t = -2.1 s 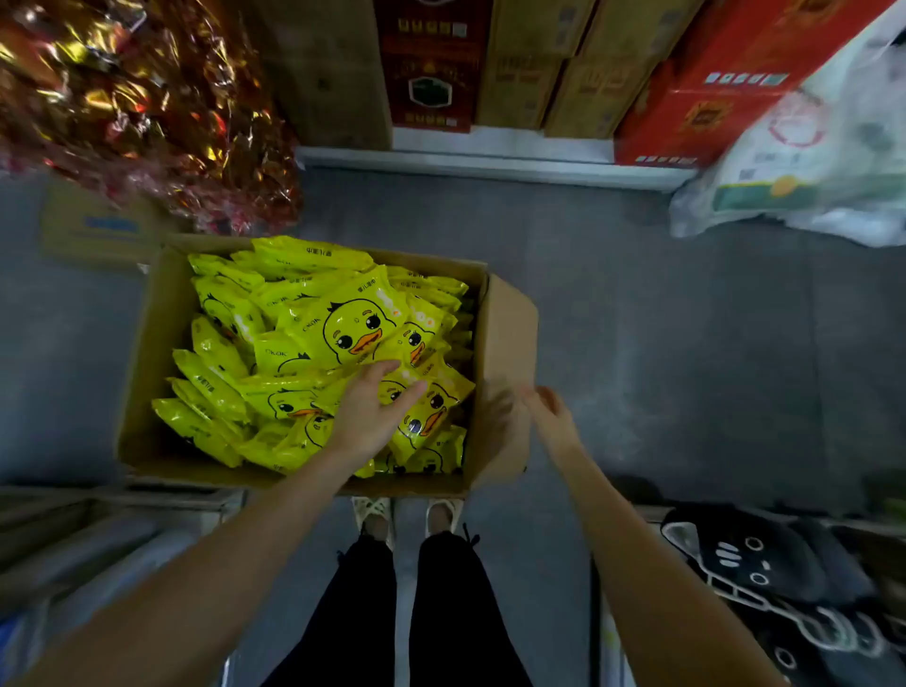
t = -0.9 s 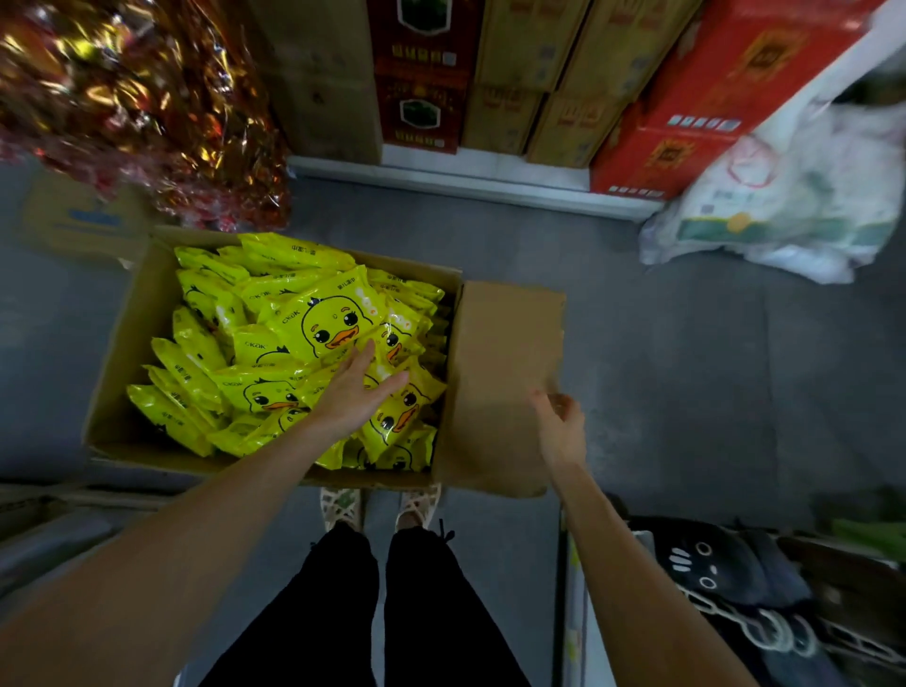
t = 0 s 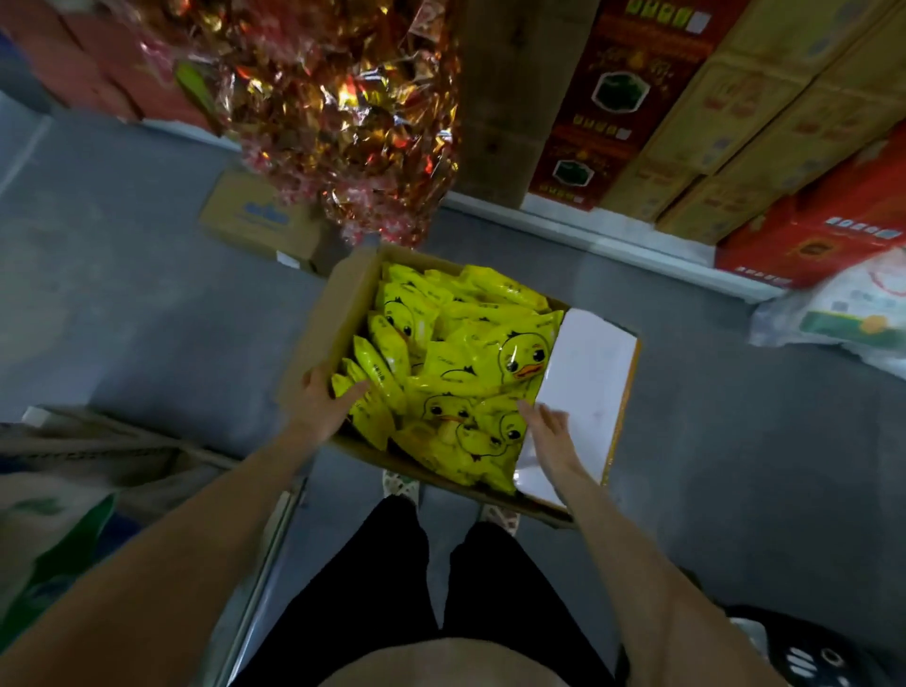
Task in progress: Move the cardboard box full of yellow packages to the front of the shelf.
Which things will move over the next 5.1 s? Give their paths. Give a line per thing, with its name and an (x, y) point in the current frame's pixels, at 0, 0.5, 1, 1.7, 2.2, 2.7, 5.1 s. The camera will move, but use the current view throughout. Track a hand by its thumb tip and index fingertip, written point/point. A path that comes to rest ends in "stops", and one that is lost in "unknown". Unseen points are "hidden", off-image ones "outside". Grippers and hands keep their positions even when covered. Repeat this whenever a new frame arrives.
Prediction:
open cardboard box of yellow packages: (460, 385) (446, 367) (443, 366) (434, 387) (470, 389) (490, 387) outside
left hand: (367, 381)/(331, 373) (328, 386)/(287, 389) (287, 373)/(259, 381) (328, 307)/(324, 312) (357, 304)/(339, 302) (354, 305)/(344, 315) unknown
right hand: (510, 393)/(528, 399) (482, 396)/(519, 403) (484, 391)/(513, 398) (542, 397)/(599, 402) (624, 406)/(666, 409) (685, 424)/(673, 463) outside

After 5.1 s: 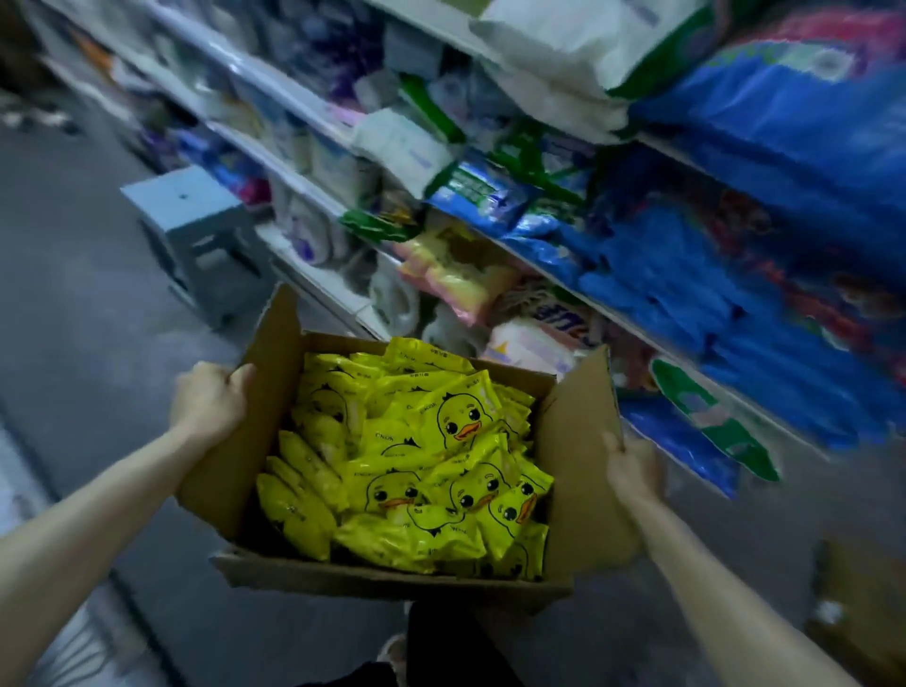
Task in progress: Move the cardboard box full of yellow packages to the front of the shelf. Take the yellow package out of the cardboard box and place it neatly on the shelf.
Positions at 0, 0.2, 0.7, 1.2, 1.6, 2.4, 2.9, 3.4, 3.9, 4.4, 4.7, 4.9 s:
open cardboard box of yellow packages: (411, 465) (349, 416) (236, 293) (112, 182) (74, 119) (67, 54) (61, 37) (76, 33) (94, 46) (105, 48) stops
left hand: (249, 365)/(237, 393) (160, 357)/(159, 392) (17, 276)/(28, 307) outside outside outside outside (60, 8)/(57, 24) (82, 28)/(81, 41) (96, 30)/(94, 44) (91, 33)/(92, 47) (87, 34)/(92, 49)
right hand: (607, 428)/(603, 455) (529, 353)/(534, 362) (379, 228)/(390, 240) (269, 135)/(282, 157) (231, 94)/(235, 110) (216, 62)/(219, 81) (205, 75)/(212, 91) (174, 76)/(178, 96) (172, 92)/(170, 110) (178, 96)/(175, 113) (170, 98)/(168, 114) (165, 100)/(164, 114)

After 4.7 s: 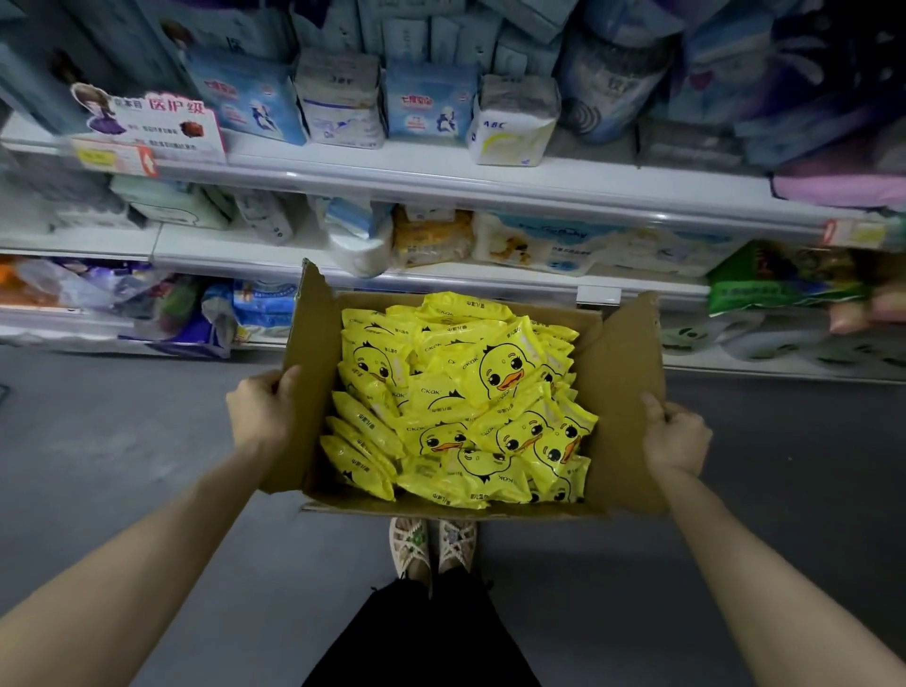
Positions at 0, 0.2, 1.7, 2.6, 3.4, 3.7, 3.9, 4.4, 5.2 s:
yellow duck-print package: (439, 395) (439, 395) (438, 408) (419, 398) (165, 34) outside outside outside outside
yellow duck-print package: (515, 428) (515, 428) (519, 439) (521, 392) (432, 50) outside outside outside outside
left hand: (294, 365)/(290, 377) (292, 373)/(292, 381) (440, 425)/(412, 394) (417, 397)/(402, 385) outside outside outside outside outside
right hand: (651, 392)/(648, 413) (646, 401)/(643, 418) (500, 409)/(546, 373) (528, 386)/(549, 368) outside outside outside outside outside

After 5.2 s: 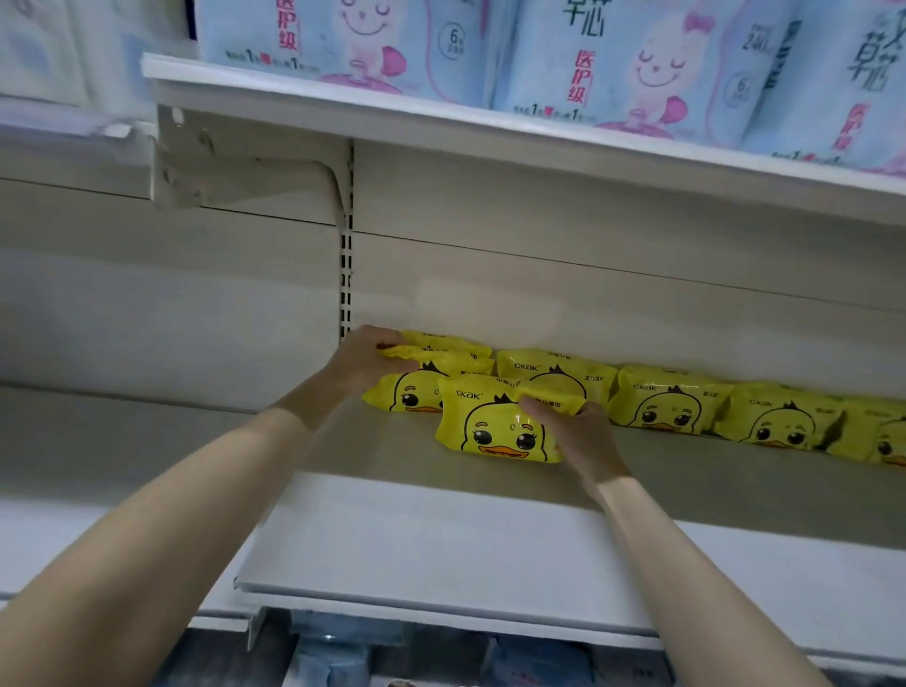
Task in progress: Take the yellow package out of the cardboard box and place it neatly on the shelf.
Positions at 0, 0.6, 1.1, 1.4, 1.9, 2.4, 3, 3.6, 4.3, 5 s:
yellow duck-print package: (425, 381) (415, 372) (429, 355) (429, 355) (429, 355) (429, 355) hidden hidden hidden hidden
yellow duck-print package: (504, 421) (481, 413) (431, 405) (433, 405) (429, 399) (428, 398) (422, 382) stops
left hand: (417, 365)/(406, 362) (397, 349)/(377, 349) (404, 415)/(376, 396) (394, 407)/(373, 391) (399, 402)/(373, 384) (405, 411)/(357, 364) (774, 660)/(679, 564) outside outside outside
right hand: (519, 400)/(522, 400) (495, 391)/(501, 392) (442, 379)/(447, 374) (444, 412)/(464, 375) (445, 405)/(479, 371) (495, 416)/(524, 388) (846, 616)/(823, 564) outside outside outside

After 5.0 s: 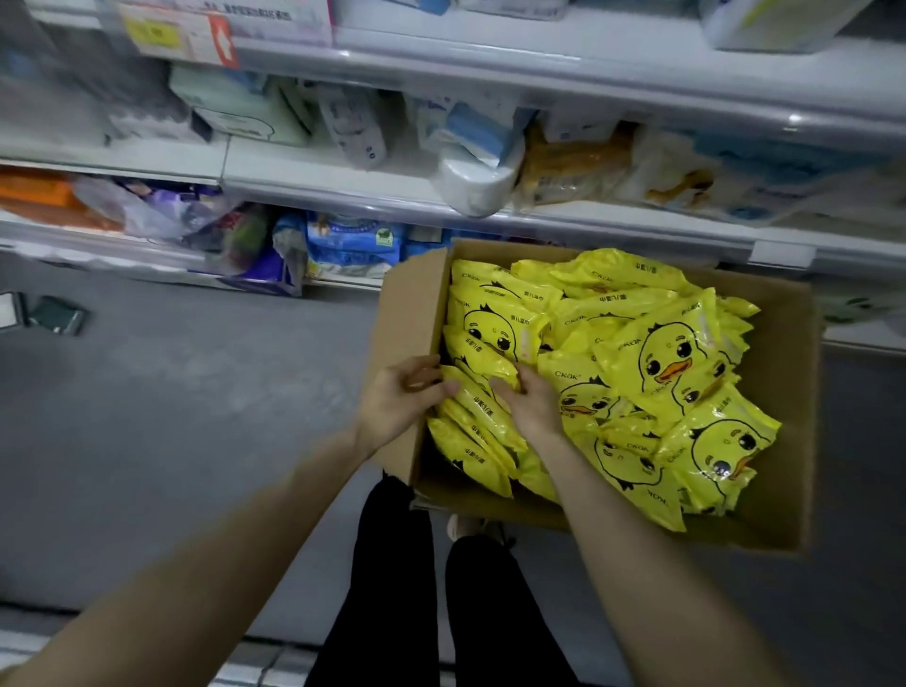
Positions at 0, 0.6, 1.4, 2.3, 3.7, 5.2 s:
yellow duck-print package: (478, 402) (492, 414) (511, 402) hidden hidden hidden
yellow duck-print package: (484, 361) (566, 410) (614, 407) hidden hidden hidden
left hand: (454, 385)/(441, 360) (495, 420)/(479, 355) (493, 384)/(475, 383) unknown
right hand: (488, 376)/(507, 358) (596, 403)/(604, 433) (650, 389)/(651, 411) unknown

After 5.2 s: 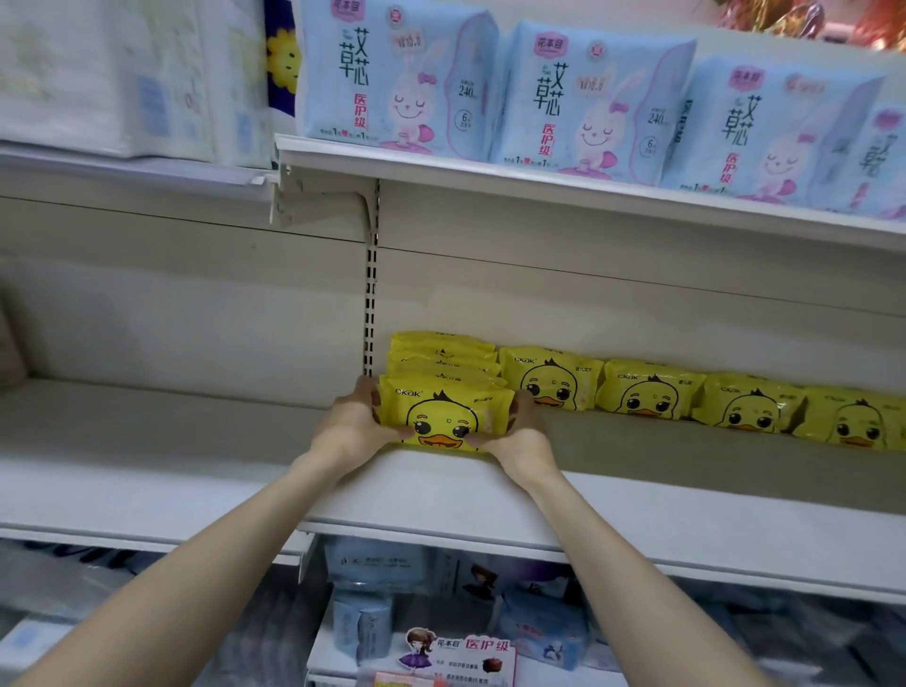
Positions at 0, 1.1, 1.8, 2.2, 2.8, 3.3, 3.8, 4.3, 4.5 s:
yellow duck-print package: (443, 415) (574, 525) hidden hidden hidden hidden hidden hidden hidden
left hand: (420, 427)/(379, 397) outside outside outside outside outside outside outside outside
right hand: (461, 435)/(496, 396) outside outside outside outside outside outside outside outside

